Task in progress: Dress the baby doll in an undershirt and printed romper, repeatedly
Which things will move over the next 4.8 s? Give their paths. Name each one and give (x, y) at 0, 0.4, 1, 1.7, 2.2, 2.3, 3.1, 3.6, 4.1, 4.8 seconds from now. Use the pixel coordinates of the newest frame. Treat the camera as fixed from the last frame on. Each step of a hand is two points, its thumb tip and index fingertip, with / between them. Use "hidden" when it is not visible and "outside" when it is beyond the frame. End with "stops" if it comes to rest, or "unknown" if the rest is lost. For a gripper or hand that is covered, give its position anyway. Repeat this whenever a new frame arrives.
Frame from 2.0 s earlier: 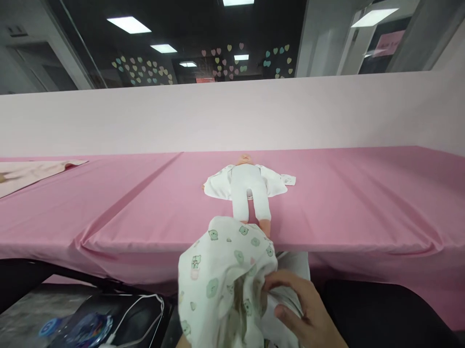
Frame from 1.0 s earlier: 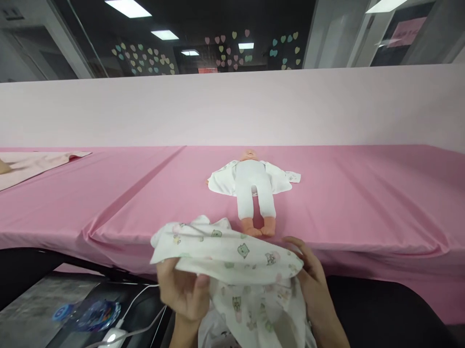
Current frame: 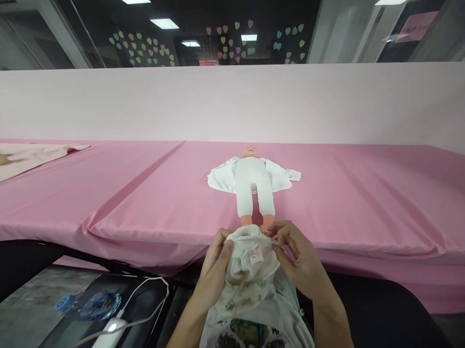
printed baby pants: (249, 266) (239, 264) (249, 270) (247, 267) (252, 261) (252, 263) (272, 261) (268, 268) (238, 289) (261, 287)
left hand: (231, 241)/(233, 248) (233, 247)/(218, 258) (230, 248)/(237, 239) (193, 252)/(203, 248) (187, 246)/(211, 248) (186, 247)/(210, 247) (212, 256)/(224, 253) (208, 239)/(222, 237) (247, 239)/(240, 253) (256, 293)/(264, 278)
right hand: (277, 246)/(273, 247) (262, 262)/(250, 246) (267, 252)/(259, 236) (313, 255)/(300, 265) (312, 257)/(309, 257) (308, 263)/(312, 259) (313, 232)/(321, 235) (328, 266)/(334, 275) (267, 329)/(255, 325) (268, 260)/(267, 261)

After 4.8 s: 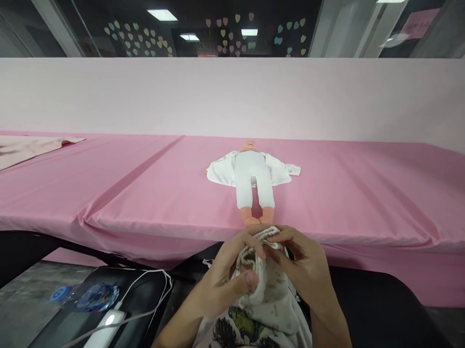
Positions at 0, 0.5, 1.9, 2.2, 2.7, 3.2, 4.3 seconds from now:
printed baby pants: hidden hidden (240, 281) (244, 291) (252, 302) (254, 272) hidden
left hand: (258, 274)/(264, 262) (261, 279)/(261, 252) (235, 282)/(243, 276) (244, 312)/(239, 298) (238, 337)/(246, 314) (237, 290)/(227, 289) (269, 309)/(267, 308)
right hand: (269, 246)/(267, 246) (262, 257)/(265, 259) (251, 280)/(251, 283) (248, 302)/(254, 297) (253, 300)/(259, 296) (272, 273)/(276, 278) (312, 217)/(337, 200)

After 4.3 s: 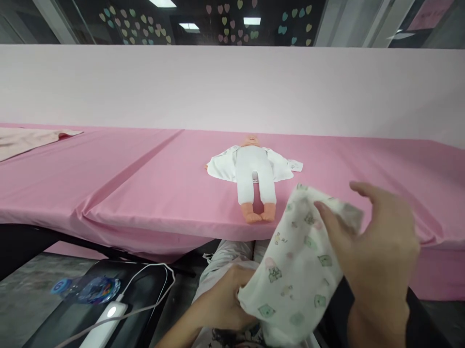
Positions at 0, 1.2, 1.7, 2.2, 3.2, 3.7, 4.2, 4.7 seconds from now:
printed baby pants: (298, 266) hidden (372, 284) stops
white long-sleeved baby shirt: (278, 165) (278, 165) (278, 165) (231, 163) (227, 170) (227, 173) (227, 173) (232, 174)

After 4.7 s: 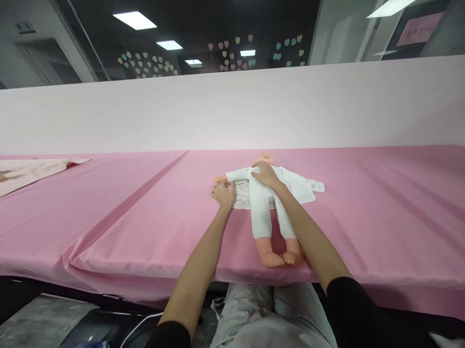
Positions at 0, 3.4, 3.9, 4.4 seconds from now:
white long-sleeved baby shirt: (243, 195) (291, 190) stops
baby doll with white body: (266, 189) hidden hidden (208, 176)

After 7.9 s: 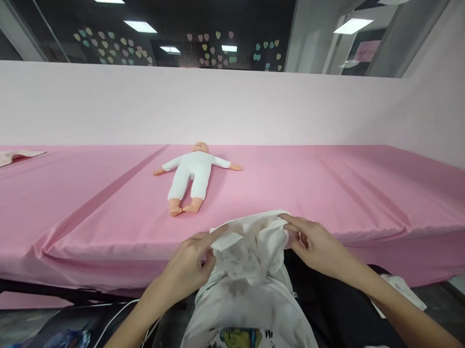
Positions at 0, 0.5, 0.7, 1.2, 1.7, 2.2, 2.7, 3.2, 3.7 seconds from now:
white long-sleeved baby shirt: (251, 246) (259, 253) (253, 296) (266, 294) (252, 288) (254, 270) (254, 275) (251, 256) (244, 270)
left hand: (212, 249)/(228, 225) (220, 259)/(222, 267) (205, 286)/(201, 287) (241, 275)/(233, 281) (227, 241)/(225, 243) (243, 251)/(238, 254) (260, 279)/(254, 268) (244, 277)/(249, 249) (247, 269)/(235, 274)
right hand: (292, 232)/(278, 220) (293, 227)/(289, 233) (285, 259)/(284, 264) (299, 285)/(308, 294) (280, 246)/(290, 255) (258, 232)/(265, 242) (267, 262)/(261, 272) (257, 275)/(255, 257) (263, 275)/(271, 256)

